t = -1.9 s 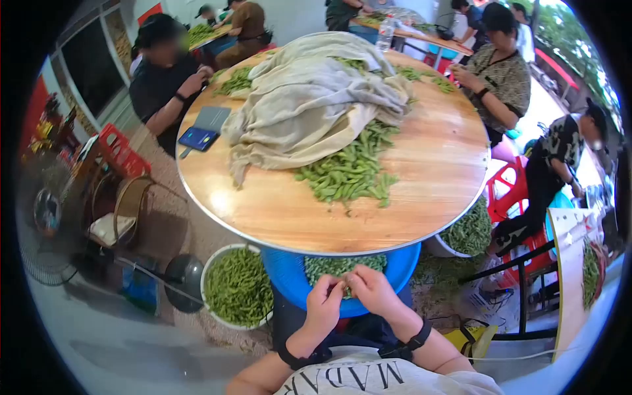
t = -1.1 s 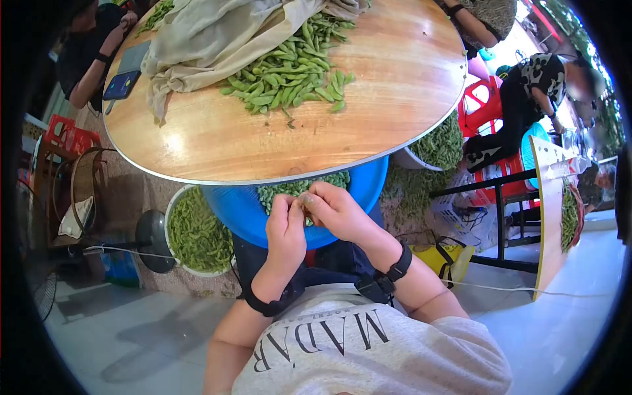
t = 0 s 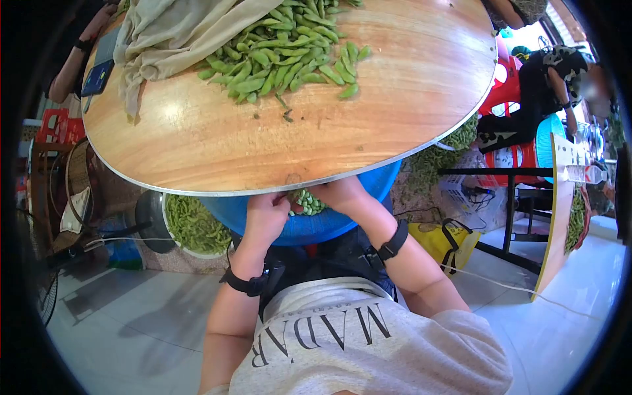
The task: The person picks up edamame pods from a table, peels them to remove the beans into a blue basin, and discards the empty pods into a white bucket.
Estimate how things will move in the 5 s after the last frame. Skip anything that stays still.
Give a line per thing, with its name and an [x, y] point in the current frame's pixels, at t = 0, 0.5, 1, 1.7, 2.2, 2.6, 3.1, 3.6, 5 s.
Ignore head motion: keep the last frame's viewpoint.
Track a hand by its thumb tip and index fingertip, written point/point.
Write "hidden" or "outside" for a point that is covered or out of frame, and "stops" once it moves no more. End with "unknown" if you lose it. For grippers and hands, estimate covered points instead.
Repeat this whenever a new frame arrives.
green edamame pod: [349, 92] [349, 92] [349, 92] [330, 173] [311, 254] [292, 220] [289, 218] [286, 222] hidden
left hand: [286, 200]/[294, 194] [283, 199]/[288, 186] [288, 201]/[288, 187] [237, 248]/[239, 229] [308, 288]/[312, 283] [290, 244]/[286, 231] [285, 235]/[282, 230] [286, 235]/[284, 231] [180, 229]/[165, 216]
right hand: [308, 187]/[303, 165] [306, 181]/[301, 158] [304, 190]/[298, 172] [356, 134]/[352, 119] [318, 293]/[316, 273] [300, 224]/[304, 247] [284, 221]/[297, 239] [285, 225]/[299, 240] [343, 36]/[346, 30]

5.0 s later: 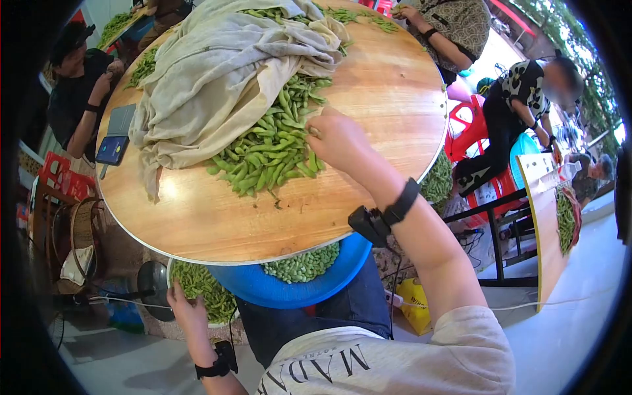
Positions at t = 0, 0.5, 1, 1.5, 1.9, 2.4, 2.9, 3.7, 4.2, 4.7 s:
green edamame pod: hidden [286, 209] [275, 275] [273, 283] [273, 282] [281, 284] [290, 274] [295, 285] [294, 283] [300, 280]
left hand: [194, 293]/[180, 281] [270, 257]/[270, 238] [276, 283]/[276, 267] [274, 289]/[272, 282] [274, 288]/[275, 283] [274, 282]/[282, 281] [282, 276]/[287, 271] [294, 287]/[291, 278] [289, 285]/[286, 276] [291, 275]/[296, 274]
right hand: [311, 139]/[314, 132] [295, 222]/[299, 210] [290, 263]/[289, 277] [274, 279]/[282, 289] [274, 275]/[280, 283] [283, 281]/[288, 275] [300, 273]/[301, 273] [298, 277]/[301, 281] [300, 276]/[306, 286] [307, 274]/[313, 282]

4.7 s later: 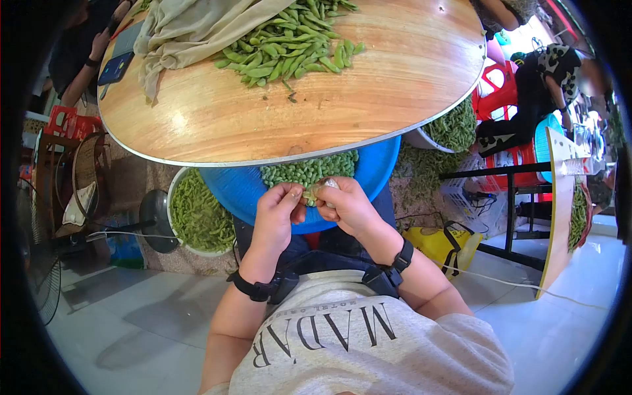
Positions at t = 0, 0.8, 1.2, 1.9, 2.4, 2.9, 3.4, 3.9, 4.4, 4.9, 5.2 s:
green edamame pod: [308, 196] [394, 170] hidden hidden hidden hidden hidden hidden hidden hidden hidden
green edamame pod: hidden hidden hidden [359, 53] [298, 212] [282, 200] [280, 197] [288, 205] [300, 195] [303, 195] [301, 190]
left hand: [298, 189]/[304, 189] [294, 173]/[297, 178] [282, 181]/[281, 170] [297, 182]/[307, 166] [302, 217]/[304, 199] [281, 213]/[273, 201] [280, 209]/[271, 201] [281, 205]/[285, 204] [294, 196]/[295, 194] [299, 198]/[304, 191] [298, 188]/[291, 177]
right hand: [317, 189]/[323, 199] [401, 173]/[401, 171] [438, 188]/[444, 181] [366, 60]/[368, 56] [313, 205]/[303, 202] [288, 184]/[292, 211] [285, 179]/[290, 204] [293, 198]/[299, 209] [309, 188]/[314, 185] [313, 190]/[314, 182] [311, 194]/[313, 186]

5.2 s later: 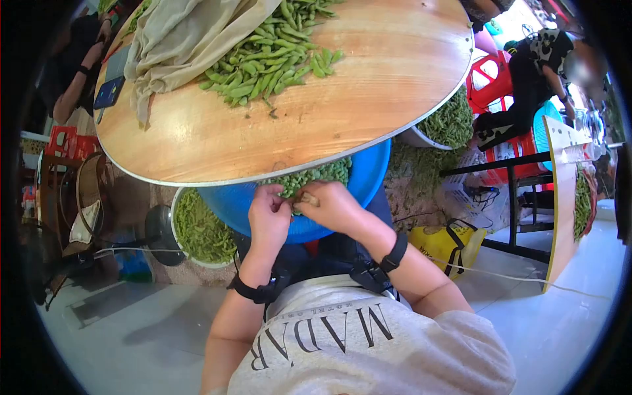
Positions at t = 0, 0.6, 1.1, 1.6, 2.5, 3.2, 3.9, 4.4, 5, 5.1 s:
green edamame pod: hidden hidden hidden hidden [265, 201] [262, 205] [289, 209] stops
left hand: [289, 200]/[282, 189] [196, 215]/[194, 204] [206, 209]/[207, 199] [259, 201]/[265, 188] [269, 212]/[264, 196] [266, 214]/[263, 204] [280, 208]/[292, 211] [287, 202]/[292, 205] [292, 209]/[295, 208] [289, 204]/[292, 202]
right hand: [301, 205]/[303, 197] [331, 169]/[337, 165] [341, 65]/[344, 63] [330, 46]/[331, 40] [266, 184]/[278, 209] [261, 193]/[268, 205] [287, 207]/[296, 212] [304, 201]/[305, 199] [314, 193]/[312, 184] [316, 187]/[314, 177]

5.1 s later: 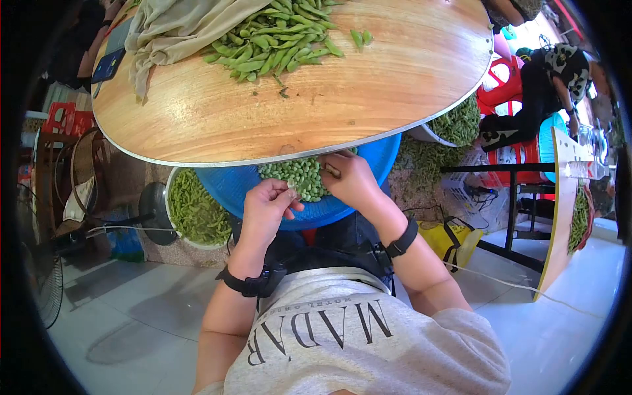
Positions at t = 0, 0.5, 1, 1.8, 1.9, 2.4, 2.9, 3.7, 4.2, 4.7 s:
green edamame pod: [293, 193] [293, 188] [285, 191] [284, 187] [266, 188] [277, 200] [289, 186] hidden hidden hidden
green edamame pod: [357, 39] [357, 39] [357, 39] [357, 39] [357, 39] [357, 39] [357, 39] [351, 34] [265, 177] [257, 214]
left hand: [293, 191]/[295, 189] [289, 185]/[291, 184] [278, 185]/[279, 183] [272, 188]/[272, 186] [270, 189]/[269, 185] [272, 197]/[269, 196] [284, 186]/[280, 183] [176, 217]/[168, 210] [262, 193]/[278, 175] [258, 227]/[257, 213]
right hand: [322, 175]/[320, 164] [311, 182]/[311, 177] [294, 186]/[293, 190] [299, 182]/[301, 187] [301, 189]/[303, 192] [285, 200]/[289, 197] [300, 183]/[295, 181] [352, 37]/[365, 35] [275, 188]/[261, 176] [265, 198]/[272, 225]

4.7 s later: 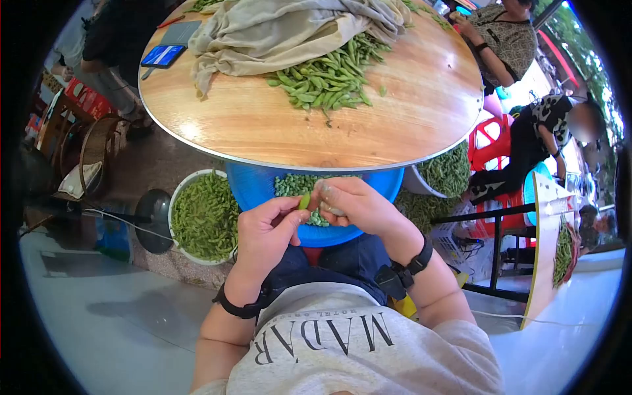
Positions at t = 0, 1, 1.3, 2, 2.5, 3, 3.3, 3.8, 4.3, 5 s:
green edamame pod: [304, 201] [317, 210] [317, 211] hidden hidden hidden hidden hidden hidden hidden
green edamame pod: hidden hidden hidden [372, 94] [322, 193] [311, 203] [310, 205] [312, 204] [312, 213] [199, 224]
left hand: [303, 212]/[304, 201] [310, 210]/[315, 214] [315, 212]/[317, 215] [262, 200]/[264, 191] [317, 201]/[318, 196] [307, 212]/[303, 203] [307, 211]/[301, 204] [311, 206]/[308, 201] [305, 209]/[307, 209] [204, 229]/[196, 214]
right hand: [321, 184]/[317, 210] [316, 215]/[323, 209] [327, 208]/[328, 199] [380, 86]/[380, 85] [332, 192]/[326, 186] [309, 187]/[318, 211] [308, 190]/[319, 211] [312, 190]/[316, 207] [311, 213]/[319, 204] [381, 153]/[380, 148]

